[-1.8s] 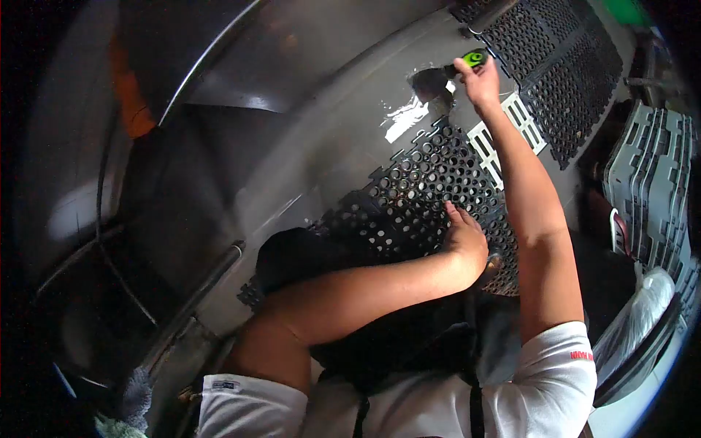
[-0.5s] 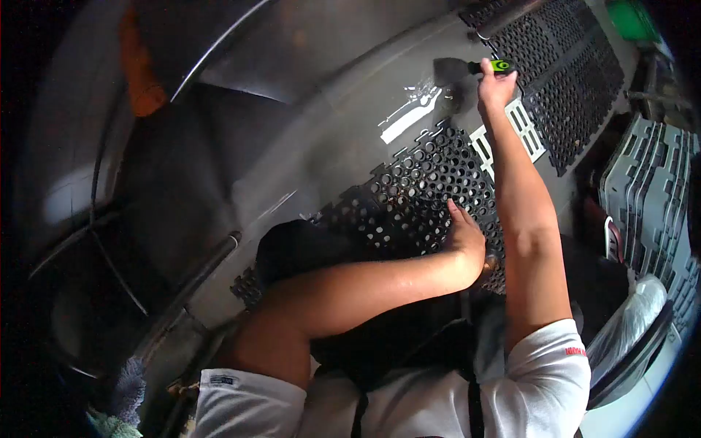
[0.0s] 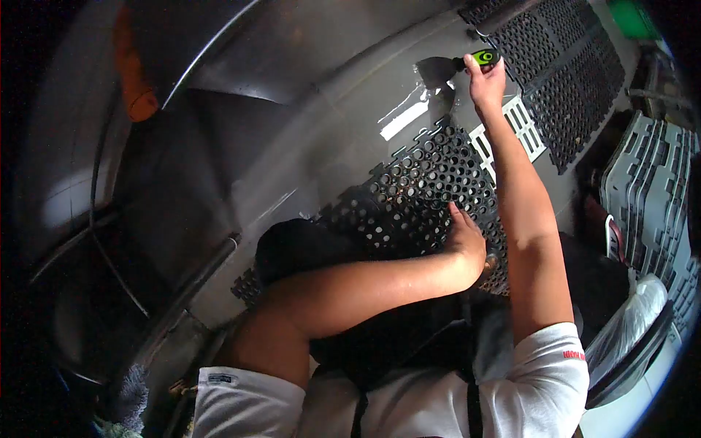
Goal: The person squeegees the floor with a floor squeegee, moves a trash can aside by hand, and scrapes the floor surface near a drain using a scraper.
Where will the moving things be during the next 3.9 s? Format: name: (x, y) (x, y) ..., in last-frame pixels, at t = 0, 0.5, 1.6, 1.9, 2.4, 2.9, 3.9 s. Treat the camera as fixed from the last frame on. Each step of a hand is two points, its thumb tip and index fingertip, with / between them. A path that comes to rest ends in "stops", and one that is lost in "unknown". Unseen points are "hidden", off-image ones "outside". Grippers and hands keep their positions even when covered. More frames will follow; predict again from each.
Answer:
scraper with green and black handle: (458, 66) (413, 109) (455, 99) (439, 100) (445, 99) (448, 102) (445, 105)
left hand: (464, 255)/(465, 234) (457, 262)/(458, 243) (456, 262)/(457, 246) (458, 260)/(460, 243) (459, 259)/(461, 240) (450, 264)/(450, 247) (457, 261)/(458, 242)
right hand: (471, 55)/(485, 58) (405, 130)/(398, 116) (431, 115)/(426, 104) (421, 121)/(414, 108) (427, 119)/(422, 107) stops

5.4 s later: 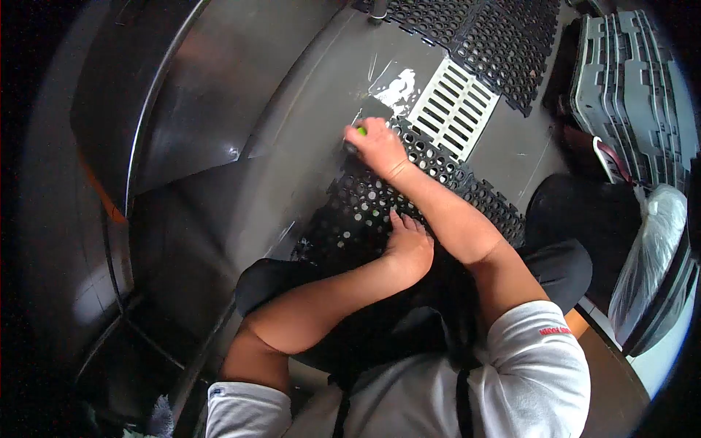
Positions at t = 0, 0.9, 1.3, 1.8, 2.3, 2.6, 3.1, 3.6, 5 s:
scraper with green and black handle: (365, 123) (410, 83) (326, 110) (295, 115) (288, 120) (290, 120) (294, 119) (367, 110) (385, 123)
left hand: (421, 247)/(420, 232) (416, 109)/(393, 61) (356, 111)/(344, 99) (297, 106)/(288, 102) (294, 111)/(284, 106) unknown
right hand: (367, 142)/(355, 123) (384, 97)/(398, 63) (670, 254)/(645, 250) unknown

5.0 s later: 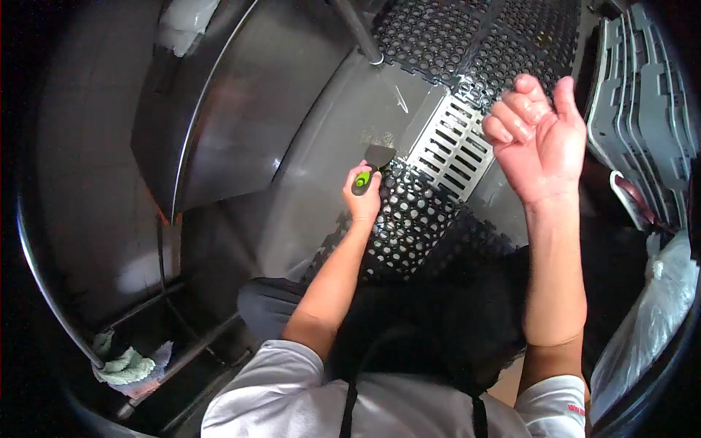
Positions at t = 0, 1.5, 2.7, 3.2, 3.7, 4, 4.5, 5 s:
scraper with green and black handle: (371, 169) (353, 111) (367, 115) (337, 128) (333, 135) (341, 134) (337, 133) (337, 120)
left hand: (377, 167)/(369, 165) (362, 105)/(343, 100) (368, 110)/(353, 103) (334, 116)/(322, 111) (335, 125)/(323, 124) (332, 123)/(321, 122) (335, 123)/(325, 125) (346, 112)/(334, 110)
right hand: (568, 76)/(527, 83) (568, 84)/(531, 96) (567, 82)/(521, 101) (562, 79)/(511, 97) (556, 79)/(499, 105) (537, 79)/(478, 110) (527, 80)/(467, 114) (521, 81)/(461, 117)

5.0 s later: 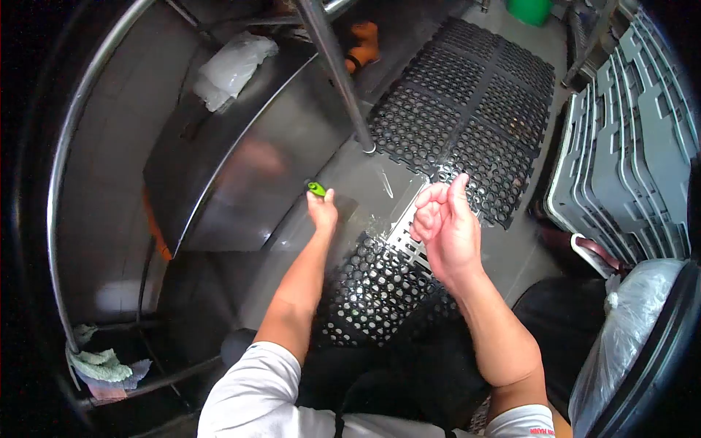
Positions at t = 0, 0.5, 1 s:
scraper with green and black handle: (331, 198) (335, 199) (344, 206)
right hand: (468, 175)/(424, 203) (459, 173)/(417, 201) (452, 175)/(410, 205)

